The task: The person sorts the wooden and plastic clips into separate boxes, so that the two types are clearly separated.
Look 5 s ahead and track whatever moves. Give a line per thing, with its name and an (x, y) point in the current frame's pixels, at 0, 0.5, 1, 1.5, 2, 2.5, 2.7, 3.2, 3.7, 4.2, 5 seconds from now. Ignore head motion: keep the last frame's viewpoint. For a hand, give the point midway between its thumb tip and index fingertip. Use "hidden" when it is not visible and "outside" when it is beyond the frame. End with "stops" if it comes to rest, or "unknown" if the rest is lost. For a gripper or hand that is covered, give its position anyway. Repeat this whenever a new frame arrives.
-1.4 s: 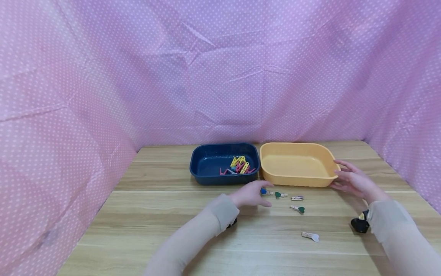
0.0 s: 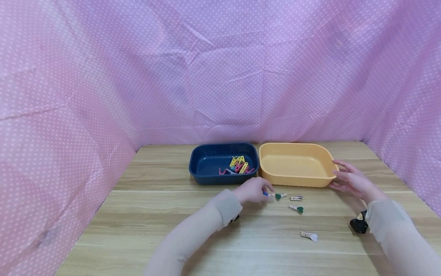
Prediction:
wooden clip with blue heart: (268, 195) (263, 176) (269, 157) (276, 156) (272, 172) stops
left hand: (272, 197) (267, 177) (273, 158) (280, 157) (280, 156) (285, 157) (287, 161) (289, 169) (288, 183) (287, 195) (288, 200)

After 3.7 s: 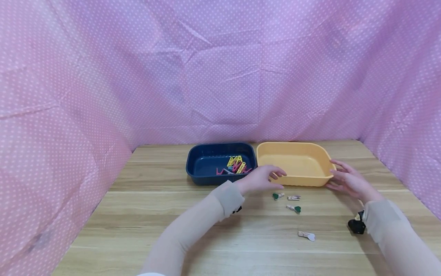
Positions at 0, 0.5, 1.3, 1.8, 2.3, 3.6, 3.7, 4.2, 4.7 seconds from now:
wooden clip with green heart: (278, 195) (278, 195) (278, 195) (280, 198) (280, 201) (279, 190) (279, 187) (275, 180) (273, 167)
left hand: (286, 183) (284, 195) (286, 200) (285, 202) (283, 205) (282, 194) (282, 192) (278, 183) (275, 170)

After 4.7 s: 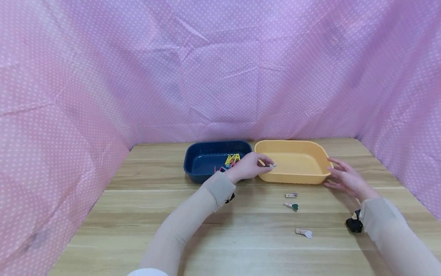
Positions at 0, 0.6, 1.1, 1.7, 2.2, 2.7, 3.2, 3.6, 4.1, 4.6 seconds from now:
wooden clip with green heart: (271, 166) (271, 149) (275, 144) (272, 165) (274, 168) stops
left hand: (273, 169) (272, 152) (278, 147) (276, 149) (283, 151) (286, 159) (287, 172) (288, 180) (292, 193) (296, 206)

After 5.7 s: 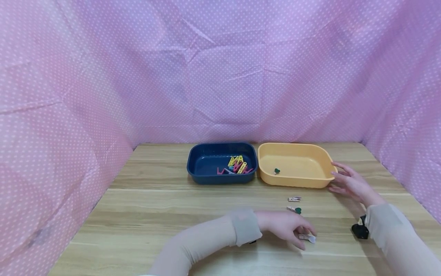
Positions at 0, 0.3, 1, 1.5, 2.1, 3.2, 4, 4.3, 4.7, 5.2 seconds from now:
wooden clip with white heart: (307, 238) (307, 238) (308, 241) (307, 241) (307, 227) (283, 193) (269, 162) (267, 157) (269, 149) (276, 152)
left hand: (312, 246) (314, 247) (310, 246) (308, 244) (308, 230) (285, 197) (270, 167) (268, 161) (272, 153) (278, 156)

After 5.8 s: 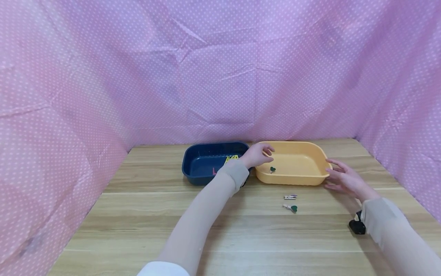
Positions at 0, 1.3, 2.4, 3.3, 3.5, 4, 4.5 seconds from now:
left hand: (273, 156) (283, 165) (288, 188) (293, 202) (294, 205) (294, 210) (295, 214)

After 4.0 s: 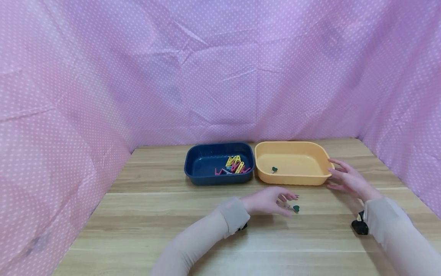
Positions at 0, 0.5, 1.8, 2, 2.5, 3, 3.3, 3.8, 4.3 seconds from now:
wooden clip with green heart: (293, 208) (293, 208) (296, 213) (295, 214) (298, 215) (298, 217) (296, 216) (291, 212) (288, 205)
left hand: (296, 209) (297, 213) (299, 221) (297, 222) (294, 220) (294, 219) (294, 218) (292, 215) (290, 209)

